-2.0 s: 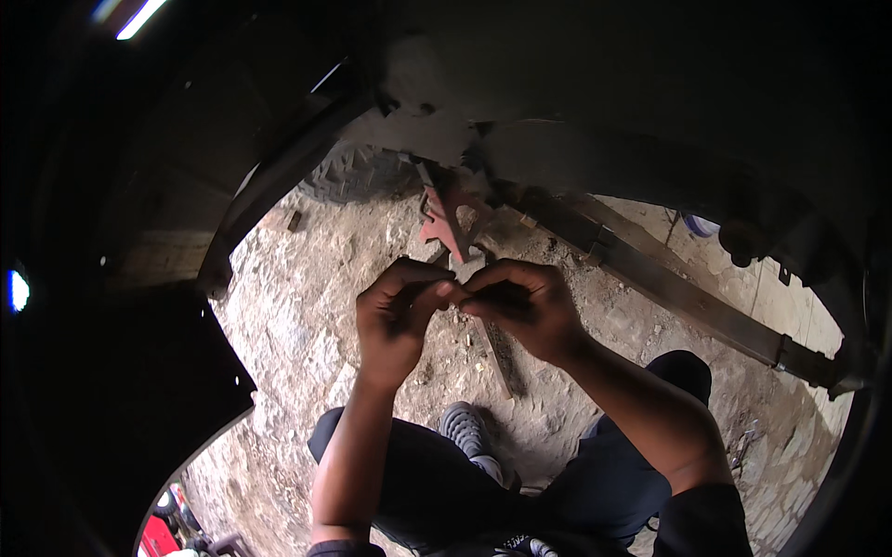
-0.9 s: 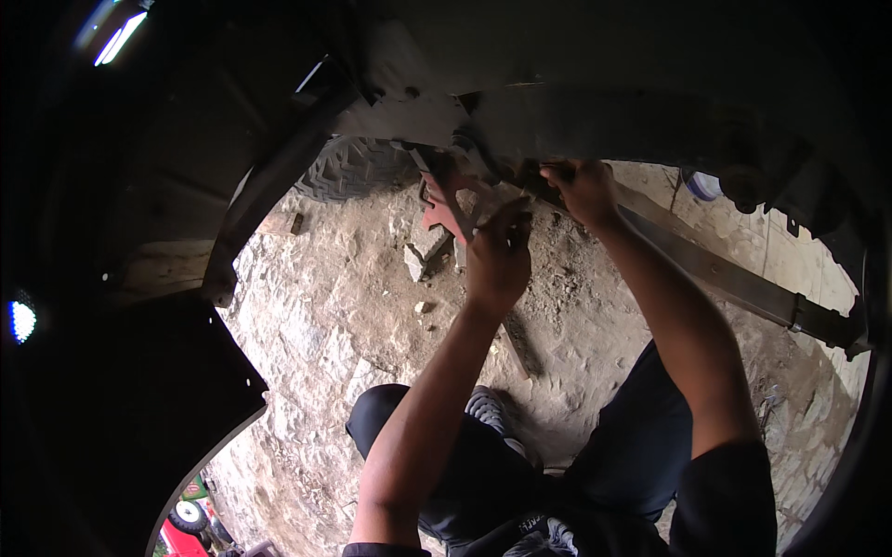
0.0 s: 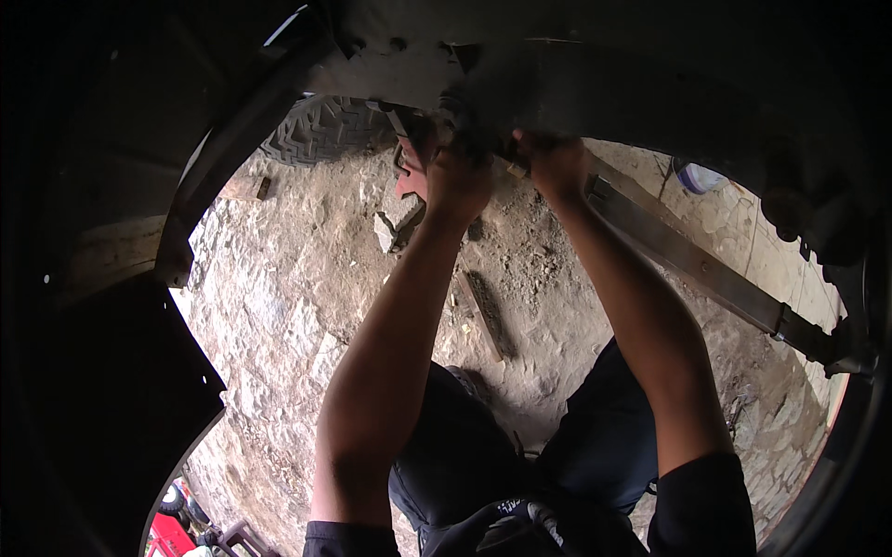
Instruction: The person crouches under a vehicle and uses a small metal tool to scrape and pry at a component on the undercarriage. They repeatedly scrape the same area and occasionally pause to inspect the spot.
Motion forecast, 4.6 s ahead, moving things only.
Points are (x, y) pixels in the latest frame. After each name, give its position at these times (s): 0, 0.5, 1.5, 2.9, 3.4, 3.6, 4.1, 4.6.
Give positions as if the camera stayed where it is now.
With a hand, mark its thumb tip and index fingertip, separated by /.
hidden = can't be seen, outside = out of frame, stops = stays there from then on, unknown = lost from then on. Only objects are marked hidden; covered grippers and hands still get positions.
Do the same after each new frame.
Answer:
left hand: (490, 160)/(482, 134) (477, 154)/(477, 137) (491, 174)/(480, 145) (483, 174)/(467, 159) (477, 157)/(465, 142) (481, 164)/(471, 149) (475, 156)/(475, 144) (474, 155)/(478, 141)
right hand: (519, 133)/(529, 130) (515, 133)/(519, 127) (521, 126)/(540, 114) (531, 162)/(534, 152) (518, 158)/(520, 149) (523, 159)/(525, 153) (518, 143)/(522, 137) (534, 155)/(535, 145)

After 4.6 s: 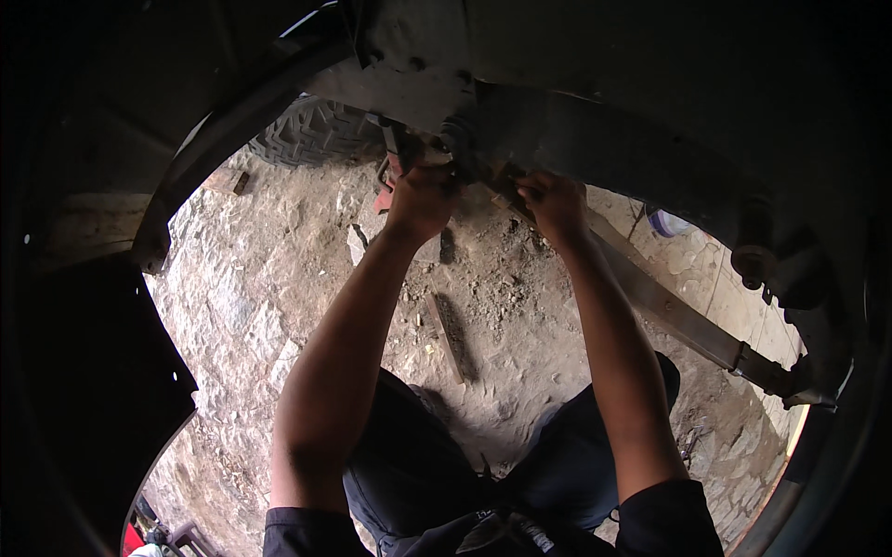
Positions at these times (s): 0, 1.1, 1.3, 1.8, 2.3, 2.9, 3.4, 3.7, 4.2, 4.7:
left hand: (464, 182)/(469, 169) (464, 181)/(462, 169) (460, 186)/(462, 172) (458, 183)/(458, 180) (463, 187)/(461, 172) (462, 186)/(460, 170) (470, 191)/(456, 173) (476, 195)/(466, 172) (473, 200)/(460, 169) (471, 206)/(456, 180)
right hand: (519, 188)/(521, 179) (508, 178)/(509, 173) (512, 182)/(513, 176) (503, 174)/(506, 170) (528, 198)/(531, 193) (529, 195)/(531, 191) (521, 202)/(525, 197) (527, 190)/(531, 185) (520, 199)/(526, 196) (527, 191)/(530, 186)

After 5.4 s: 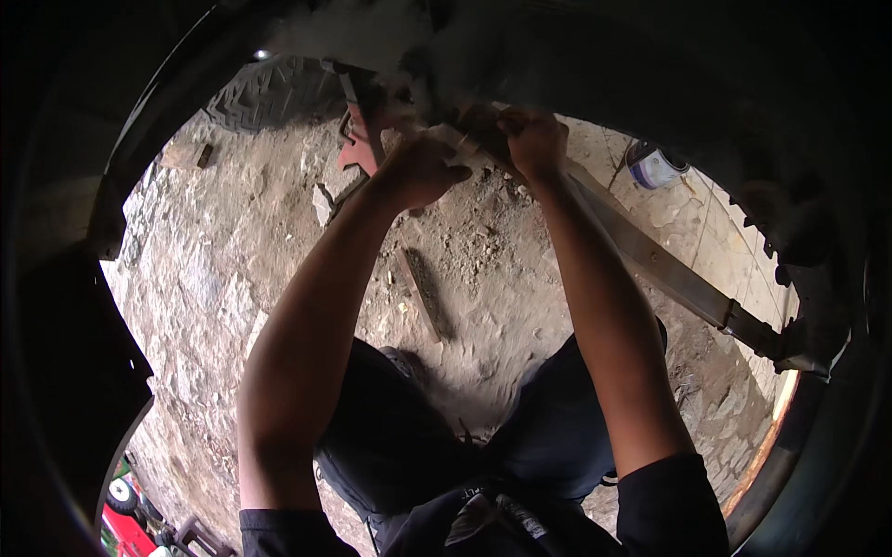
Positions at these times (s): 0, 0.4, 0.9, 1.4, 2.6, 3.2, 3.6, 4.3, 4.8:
left hand: (463, 177)/(448, 157) (470, 183)/(464, 172) (455, 162)/(447, 152) (446, 163)/(438, 155) (420, 110)/(416, 113) (425, 114)/(420, 113) (431, 157)/(429, 120) (425, 130)/(414, 108) (428, 139)/(418, 116)
right hand: (495, 122)/(497, 116) (487, 127)/(492, 123) (496, 130)/(501, 123) (480, 101)/(496, 90) (479, 124)/(481, 116) (463, 112)/(468, 106) (497, 131)/(499, 125) (473, 119)/(474, 114) (464, 113)/(461, 109)

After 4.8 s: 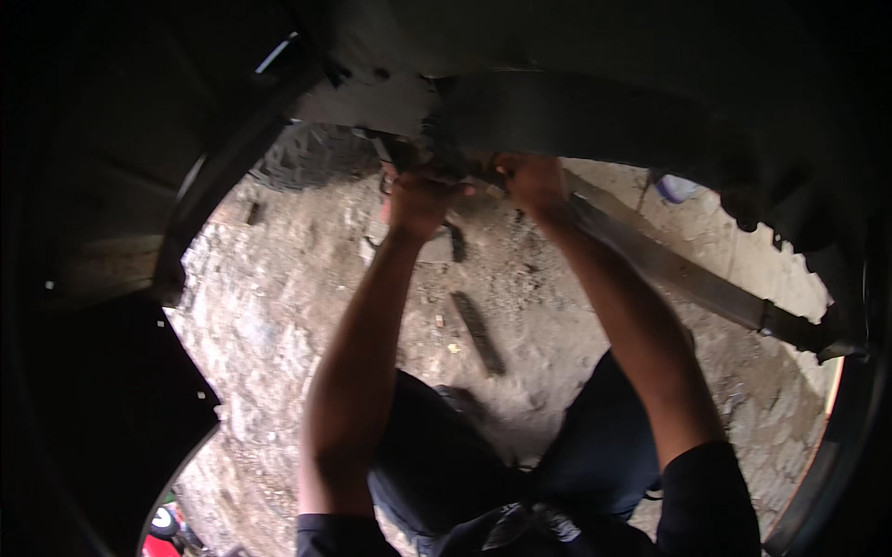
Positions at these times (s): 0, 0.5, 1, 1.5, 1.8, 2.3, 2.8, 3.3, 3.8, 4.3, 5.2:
left hand: (470, 192)/(459, 171) (457, 227)/(444, 191) (474, 194)/(462, 180) (476, 182)/(464, 178) (468, 201)/(467, 190) (470, 190)/(473, 169) (462, 196)/(464, 177) (476, 203)/(479, 188) (467, 193)/(470, 176) (464, 189)/(473, 169) (466, 199)/(474, 189)
right hand: (500, 163)/(497, 160) (503, 148)/(502, 153) (477, 154)/(485, 152) (498, 126)/(509, 116) (480, 151)/(494, 142) (496, 149)/(510, 147) (472, 147)/(488, 145) (490, 144)/(506, 140) (498, 138)/(515, 129) (494, 140)/(510, 140) (478, 141)/(500, 137)

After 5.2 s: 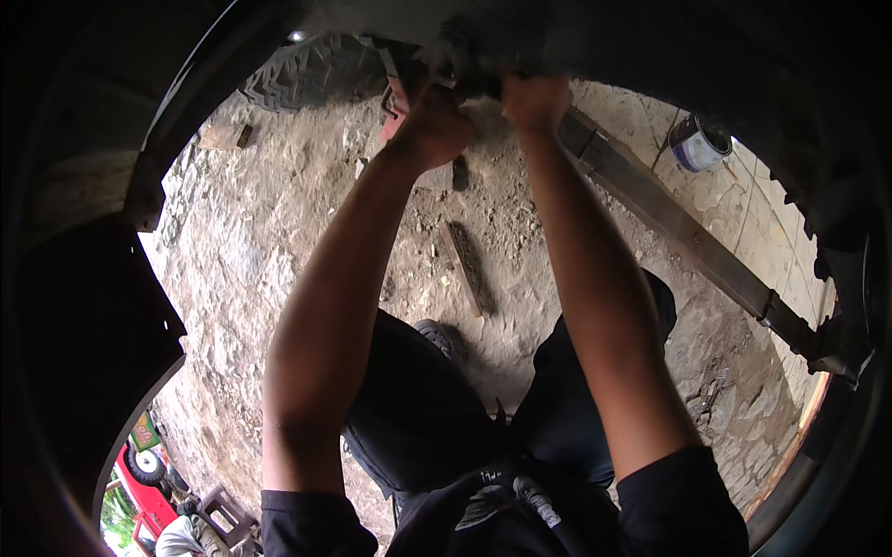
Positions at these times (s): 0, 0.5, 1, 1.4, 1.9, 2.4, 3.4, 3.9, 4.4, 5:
right hand: (490, 63)/(514, 62) (492, 73)/(507, 77) (517, 61)/(526, 66) (496, 66)/(509, 71) (508, 61)/(516, 68) (507, 60)/(520, 66) (502, 71)/(513, 77) (500, 68)/(515, 78) (504, 61)/(515, 82) (511, 63)/(520, 79)

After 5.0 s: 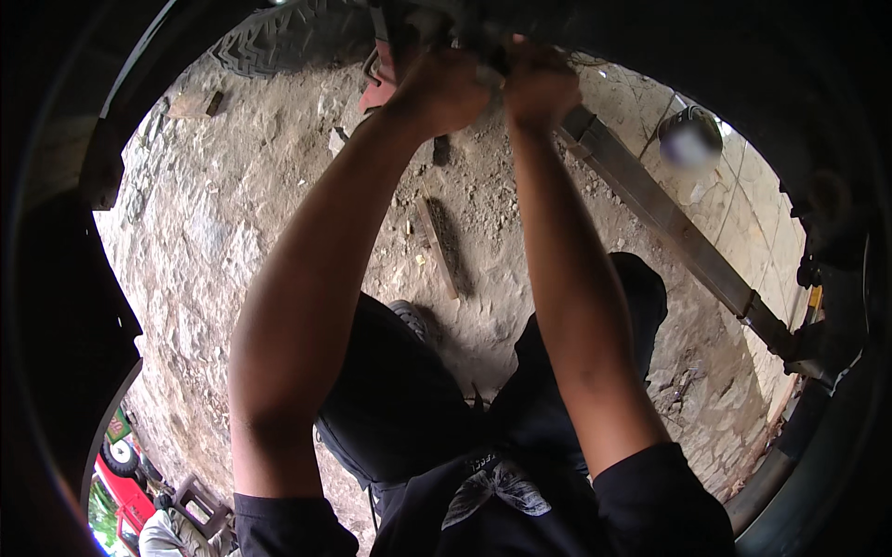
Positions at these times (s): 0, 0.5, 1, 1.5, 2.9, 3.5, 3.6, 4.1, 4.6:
short flat wooden stick: (439, 246) (439, 246) (439, 246) (439, 246) (439, 246) (439, 246) (439, 246) (433, 243) (455, 218)
left hand: (478, 91)/(476, 75) (479, 84)/(483, 69) (465, 94)/(470, 88) (476, 93)/(492, 54) (500, 99)/(495, 104) (428, 163)/(425, 141) (437, 175)/(443, 148) (399, 193)/(405, 161) (442, 146)/(431, 149)
right hand: (518, 34)/(524, 52) (525, 35)/(536, 42) (527, 34)/(535, 47) (507, 34)/(513, 56) (519, 32)/(534, 37) (437, 155)/(439, 169) (455, 149)/(428, 177) (439, 269)/(459, 239) (458, 242)/(477, 220)

